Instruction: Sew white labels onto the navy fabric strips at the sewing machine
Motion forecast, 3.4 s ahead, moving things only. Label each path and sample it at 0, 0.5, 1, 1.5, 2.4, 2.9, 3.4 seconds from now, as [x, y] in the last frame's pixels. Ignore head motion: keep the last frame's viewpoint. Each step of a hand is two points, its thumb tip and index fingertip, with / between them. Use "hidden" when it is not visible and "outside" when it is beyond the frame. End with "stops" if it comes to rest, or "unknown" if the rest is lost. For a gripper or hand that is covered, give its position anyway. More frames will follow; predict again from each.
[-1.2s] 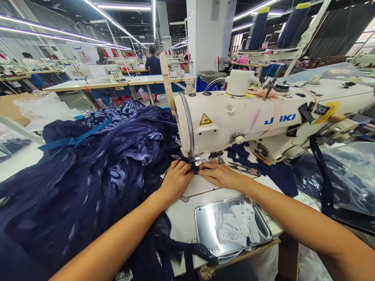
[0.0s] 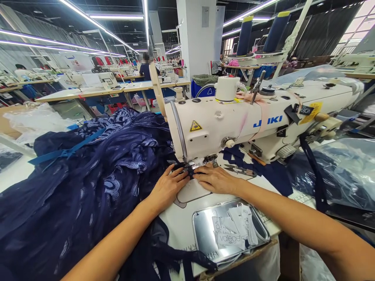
navy fabric garment with strips: [189, 171] [189, 170] [177, 166] [188, 172] [191, 174] stops
left hand: [180, 183]/[191, 180] [177, 177]/[189, 174] [178, 176]/[181, 171] [182, 174]/[184, 171] stops
right hand: [199, 182]/[193, 178] [198, 181]/[192, 173] [200, 181]/[201, 174] [207, 178]/[204, 181] [204, 180]/[203, 183] [202, 180]/[201, 184] [203, 176]/[201, 181]

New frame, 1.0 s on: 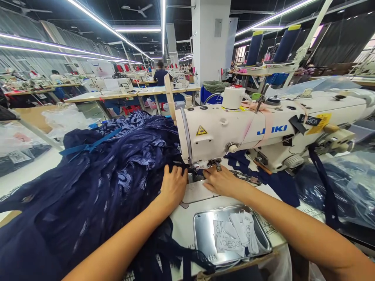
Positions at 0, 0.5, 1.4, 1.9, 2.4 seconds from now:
navy fabric garment with strips: [183, 167] [192, 173] [195, 176] stops
right hand: [204, 183]/[205, 177] [210, 181]/[207, 183] [207, 183]/[206, 186] [205, 183]/[204, 186] [207, 179]/[205, 183]

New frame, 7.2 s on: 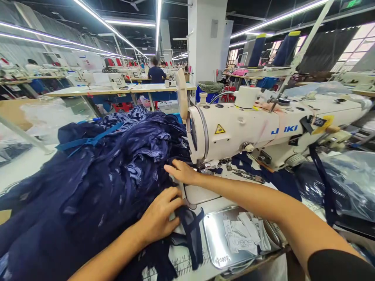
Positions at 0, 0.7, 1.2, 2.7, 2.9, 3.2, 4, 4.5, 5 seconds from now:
navy fabric garment with strips: [186, 217] [211, 187] [199, 191] [209, 200] [209, 199] [211, 200] [207, 178] [204, 187] [203, 186]
white label: hidden hidden [261, 212] [216, 204] [216, 203] [216, 204] hidden hidden hidden
small navy fabric tab: hidden hidden hidden hidden hidden hidden [240, 160] [211, 176] [216, 178]
left hand: [176, 212]/[186, 209] [213, 183]/[214, 186] [209, 189]/[202, 193] [224, 203]/[219, 204] [222, 202]/[218, 200] [222, 203]/[217, 201] [206, 181]/[203, 186] [202, 191]/[200, 195] [201, 189]/[200, 192]
right hand: [163, 168]/[169, 173] [217, 174]/[212, 170] [267, 221]/[264, 221] [220, 195]/[221, 195] [220, 194]/[222, 197] [222, 195]/[223, 197] [250, 158]/[246, 158] [218, 187]/[219, 184] [220, 189]/[221, 189]

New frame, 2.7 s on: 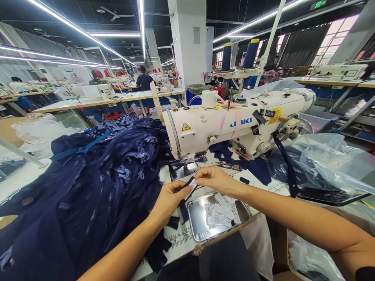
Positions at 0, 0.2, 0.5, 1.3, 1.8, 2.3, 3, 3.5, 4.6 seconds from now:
navy fabric garment with strips: [185, 187] [186, 186] [187, 187] [189, 172] [188, 180] [187, 179] [188, 179] [190, 179] [189, 174]
small navy fabric tab: hidden hidden hidden [221, 154] [194, 171] [198, 172] [190, 171] [192, 177] [189, 171]
left hand: [196, 187]/[195, 190] [195, 186]/[194, 187] [195, 188]/[194, 188] [187, 174]/[187, 179] [185, 183]/[185, 187] [184, 182]/[185, 185] [187, 182]/[188, 180] [186, 182]/[187, 182] [190, 184]/[192, 183]
right hand: [194, 182]/[196, 183] [194, 181]/[197, 184] [195, 181]/[197, 184] [229, 151]/[226, 152] [201, 179]/[202, 177] [201, 180]/[204, 181] [192, 174]/[192, 178] [192, 176]/[190, 178] [199, 173]/[189, 172]

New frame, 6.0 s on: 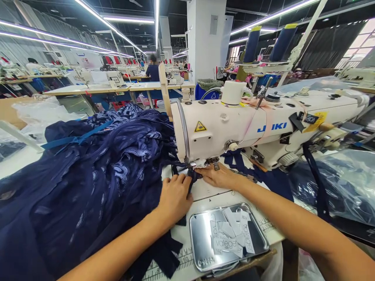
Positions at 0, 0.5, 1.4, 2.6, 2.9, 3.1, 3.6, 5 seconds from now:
navy fabric garment with strips: [192, 176] [190, 171] [183, 175] [190, 173] [190, 172] [189, 170] [182, 168] [190, 175]
left hand: [189, 191]/[190, 183] [184, 182]/[190, 176] [175, 191]/[180, 180] [183, 190]/[192, 181] [181, 189]/[192, 178] [180, 186]/[191, 177] [180, 179]/[179, 177] [185, 172]/[184, 171]
right hand: [203, 175]/[195, 171] [196, 187]/[193, 180] [200, 183]/[197, 183] [200, 184]/[193, 180] [198, 185]/[193, 178] [198, 185]/[193, 176] [198, 183]/[200, 173] [203, 183]/[200, 185]

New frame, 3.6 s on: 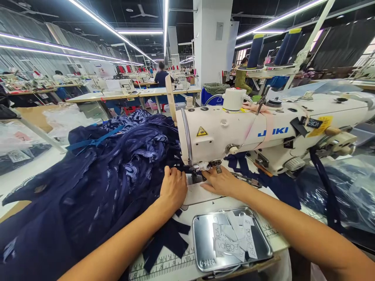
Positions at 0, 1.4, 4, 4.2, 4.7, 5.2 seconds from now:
navy fabric garment with strips: [186, 169] [194, 177] [160, 174] [157, 173] hidden hidden
navy fabric garment with strips: hidden hidden [138, 230] [147, 239] [175, 230] [188, 197]
left hand: [184, 181]/[183, 178] [189, 173]/[189, 173] [136, 235]/[149, 232] outside/[149, 268] [170, 218]/[176, 221] [184, 187]/[186, 189]
right hand: [201, 184]/[203, 175] [206, 185]/[203, 187] [167, 151]/[164, 153] [163, 158]/[165, 154] [196, 196]/[191, 190] [246, 237]/[240, 223]

